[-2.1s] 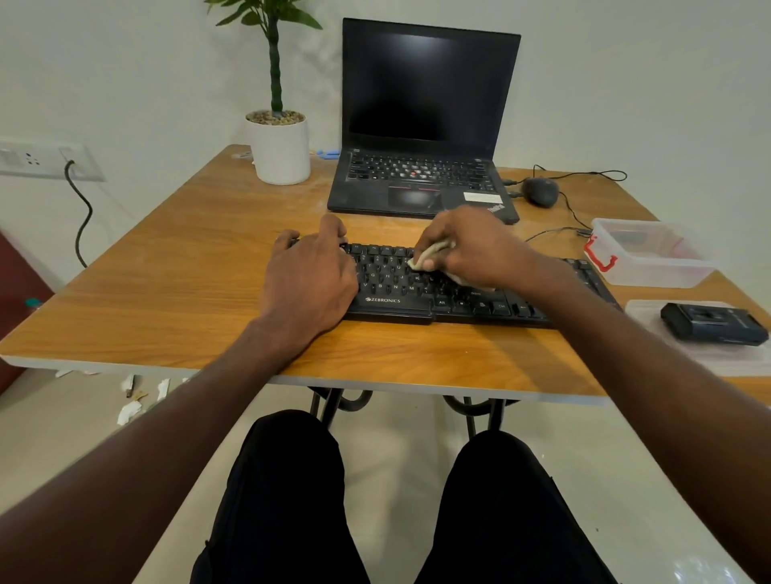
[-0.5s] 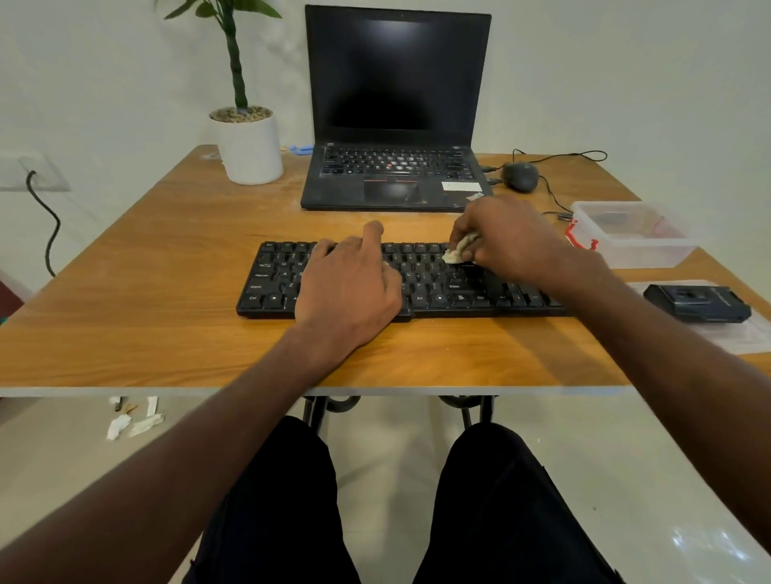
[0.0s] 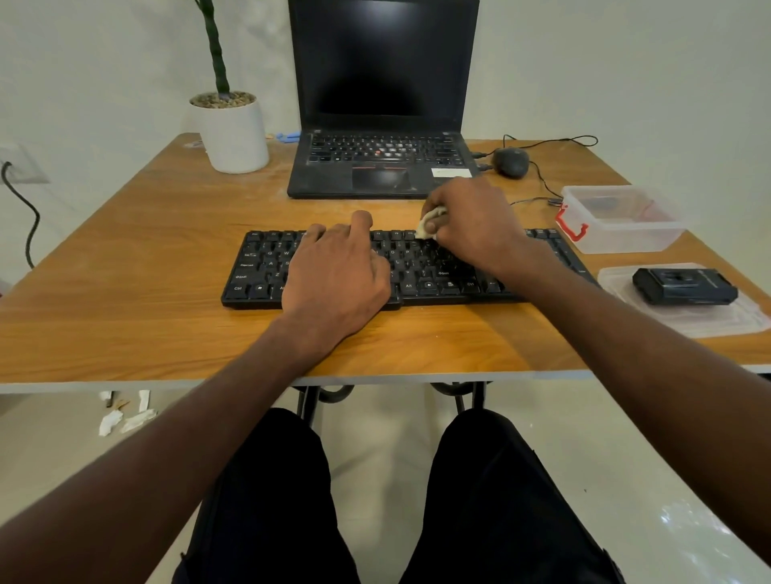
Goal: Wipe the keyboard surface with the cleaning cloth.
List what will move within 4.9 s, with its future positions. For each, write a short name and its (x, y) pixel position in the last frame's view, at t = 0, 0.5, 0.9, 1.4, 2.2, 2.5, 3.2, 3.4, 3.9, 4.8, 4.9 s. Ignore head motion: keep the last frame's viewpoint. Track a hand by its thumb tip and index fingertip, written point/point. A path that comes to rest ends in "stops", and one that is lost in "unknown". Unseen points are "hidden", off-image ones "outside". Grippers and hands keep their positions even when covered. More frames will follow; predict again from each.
beige cleaning cloth: (430, 223) (434, 230) (424, 231) (430, 231) (475, 232) (479, 236) (470, 230) (506, 232) (488, 242) (487, 240) (523, 240)
left hand: (372, 249)/(365, 231) (374, 251)/(369, 230) (375, 251)/(369, 232) (375, 251)/(368, 232) (372, 250)/(368, 232) (370, 251)/(368, 234) (444, 243)/(425, 217) (448, 248)/(432, 223) (441, 249)/(430, 225) stops
right hand: (428, 223)/(419, 216) (436, 237)/(425, 229) (423, 240)/(413, 233) (433, 234)/(422, 232) (477, 228)/(468, 217) (477, 241)/(465, 233) (476, 238)/(455, 231) (521, 235)/(498, 231) (501, 249)/(477, 237) (500, 247)/(479, 241) (533, 244)/(512, 242)

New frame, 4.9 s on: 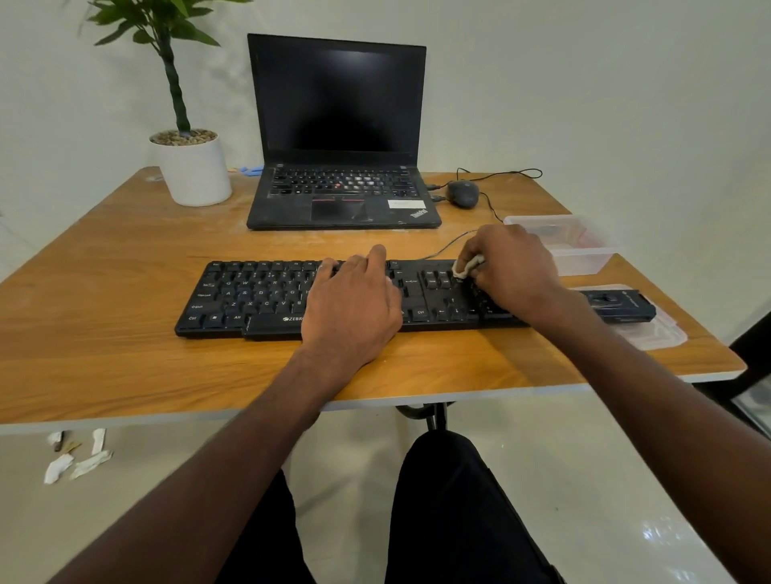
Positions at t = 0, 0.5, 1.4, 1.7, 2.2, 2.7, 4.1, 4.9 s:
beige cleaning cloth: (467, 266) (495, 256) (500, 268) (481, 267) (504, 263) (462, 270) (499, 247) (331, 265)
left hand: (387, 278)/(380, 254) (413, 267)/(394, 246) (421, 278)/(406, 262) (418, 279)/(405, 264) (419, 280)/(406, 264) (418, 280)/(406, 268) (417, 278)/(406, 264) (191, 310)/(190, 253)
right hand: (477, 270)/(458, 268) (485, 264)/(478, 255) (517, 259)/(508, 254) (481, 277)/(466, 273) (508, 266)/(494, 265) (451, 265)/(445, 255) (491, 237)/(486, 226) (306, 262)/(306, 242)

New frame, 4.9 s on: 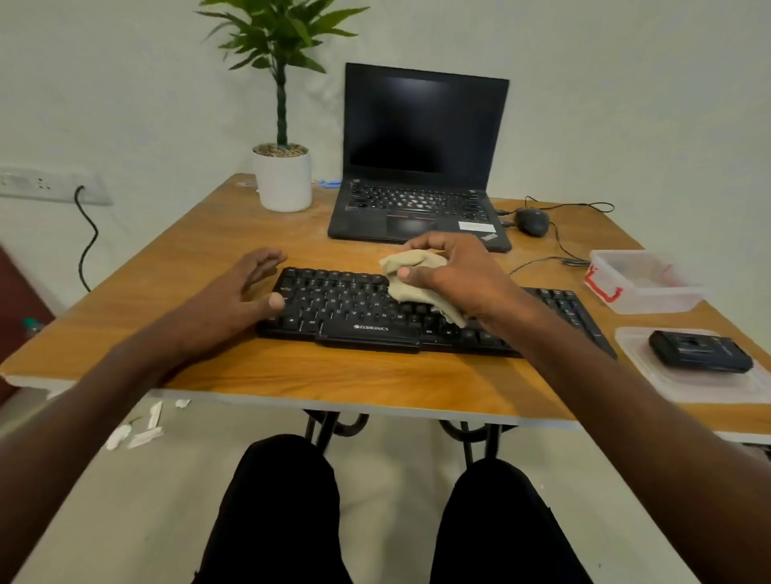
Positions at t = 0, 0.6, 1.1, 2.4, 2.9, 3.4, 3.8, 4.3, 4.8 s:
beige cleaning cloth: (417, 278) (297, 283) (284, 282) (296, 277) (327, 276) (325, 284) (318, 297) (336, 287) (333, 280)
left hand: (295, 305)/(286, 255) (305, 347)/(285, 252) stops
right hand: (395, 274)/(395, 255) (295, 286)/(289, 274) (288, 282)/(275, 277) (287, 284)/(283, 272) (318, 294)/(310, 285) (326, 290)/(324, 282) (330, 296)/(308, 296) (346, 285)/(322, 286) (352, 279)/(329, 275)

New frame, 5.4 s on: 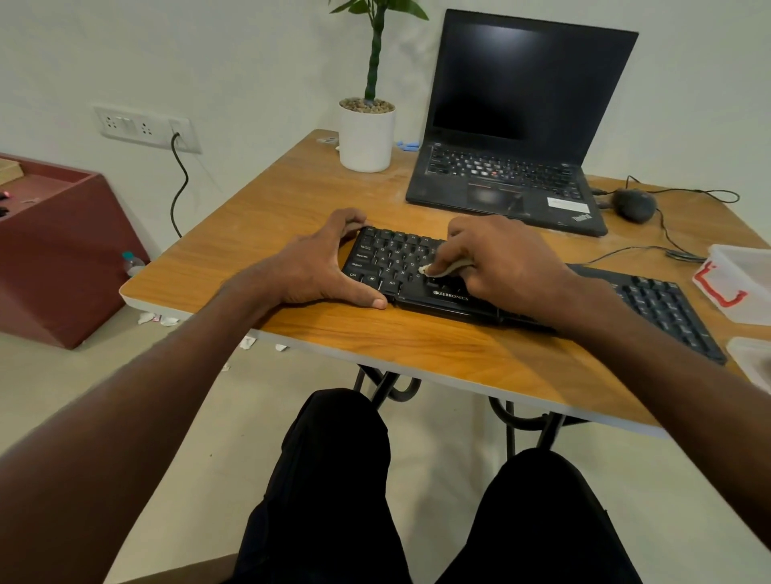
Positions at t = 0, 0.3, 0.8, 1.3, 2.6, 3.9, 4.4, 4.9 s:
beige cleaning cloth: (446, 269) (421, 253) (452, 246) (502, 258) (466, 253) (539, 272) (541, 269) (528, 280)
left hand: (385, 306)/(370, 219) (383, 305)/(370, 220) (418, 274)/(395, 203) (413, 243)/(416, 219) (407, 248)/(414, 229) (403, 252)/(412, 232) (453, 262)/(449, 236) (448, 263)/(450, 250)
right hand: (452, 270)/(428, 267) (432, 250)/(405, 247) (459, 250)/(433, 246) (503, 258)/(484, 258) (466, 258)/(442, 253) (543, 274)/(515, 270) (557, 274)/(529, 268) (532, 282)/(506, 272)

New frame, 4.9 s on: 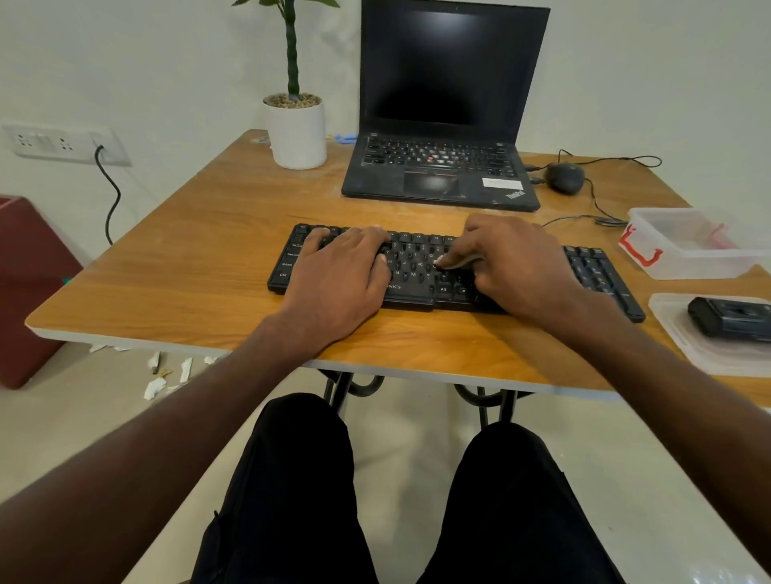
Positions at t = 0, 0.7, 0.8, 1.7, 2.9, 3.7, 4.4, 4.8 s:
beige cleaning cloth: (458, 261) (487, 264) (469, 250) (493, 250) (534, 265) (543, 270) (535, 260) (596, 256)
left hand: (379, 254)/(383, 240) (379, 253)/(386, 239) (380, 254)/(387, 238) (378, 255)/(385, 237) (378, 257)/(385, 236) (476, 256)/(475, 234) (493, 276)/(488, 254) (502, 276)/(489, 253)
right hand: (463, 263)/(437, 256) (485, 254)/(462, 247) (466, 248)/(445, 237) (497, 252)/(478, 233) (541, 261)/(510, 253) (540, 268)/(535, 252) (543, 267)/(526, 239) (605, 262)/(589, 246)

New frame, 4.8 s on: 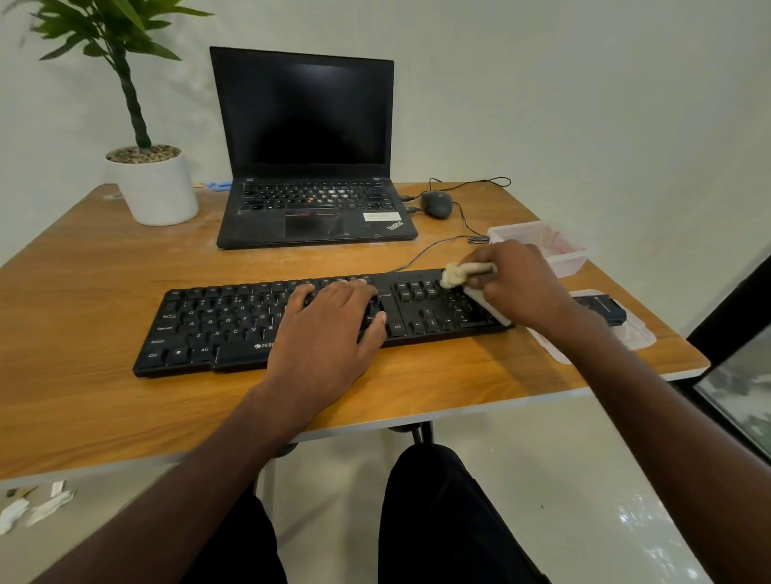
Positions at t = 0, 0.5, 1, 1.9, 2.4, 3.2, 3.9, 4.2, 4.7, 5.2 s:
beige cleaning cloth: (466, 277) (479, 287) (460, 294) (457, 285) (492, 283) (469, 280) (482, 279) (494, 276) (481, 284) (382, 329)
left hand: (385, 312)/(373, 290) (408, 326)/(375, 287) (407, 327)/(374, 288) (406, 327)/(375, 287) (407, 327)/(375, 285) (406, 327)/(374, 289) (408, 327)/(376, 286) (408, 328)/(375, 287) (400, 314)/(376, 289) (352, 311)/(351, 282)
right hand: (474, 281)/(459, 269) (492, 291)/(467, 276) (455, 291)/(454, 277) (449, 296)/(446, 270) (497, 292)/(488, 275) (468, 284)/(459, 272) (481, 286)/(474, 272) (492, 278)/(486, 266) (465, 254)/(461, 246) (363, 322)/(358, 288)

